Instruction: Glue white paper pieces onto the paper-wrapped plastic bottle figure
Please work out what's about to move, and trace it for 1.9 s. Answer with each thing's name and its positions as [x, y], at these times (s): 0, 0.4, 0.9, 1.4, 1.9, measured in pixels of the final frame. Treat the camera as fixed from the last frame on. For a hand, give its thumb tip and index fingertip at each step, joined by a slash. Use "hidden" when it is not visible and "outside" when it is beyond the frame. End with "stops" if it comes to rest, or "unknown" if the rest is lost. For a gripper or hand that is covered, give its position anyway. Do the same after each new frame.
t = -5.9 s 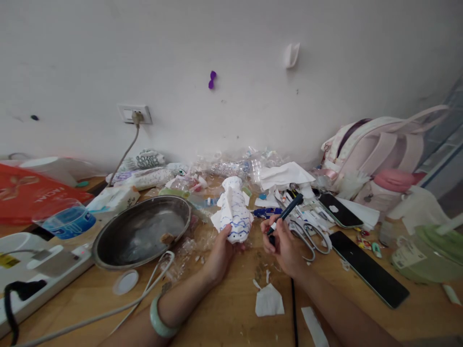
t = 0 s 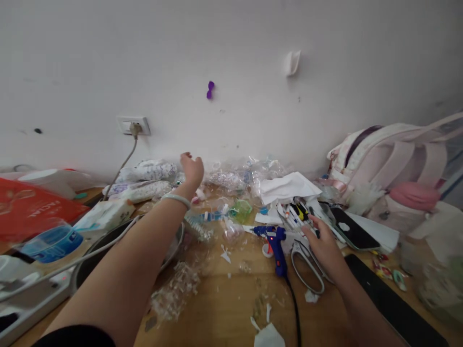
clear plastic bottle with blue cap: [257, 179] [257, 179] [259, 179] [257, 176] [256, 211]
left hand: [199, 157]/[195, 150] [258, 195]/[256, 190] [269, 184]/[260, 182] [260, 164]/[261, 174] [253, 220]/[257, 211]
right hand: [304, 224]/[306, 216] [305, 226]/[298, 223] stops

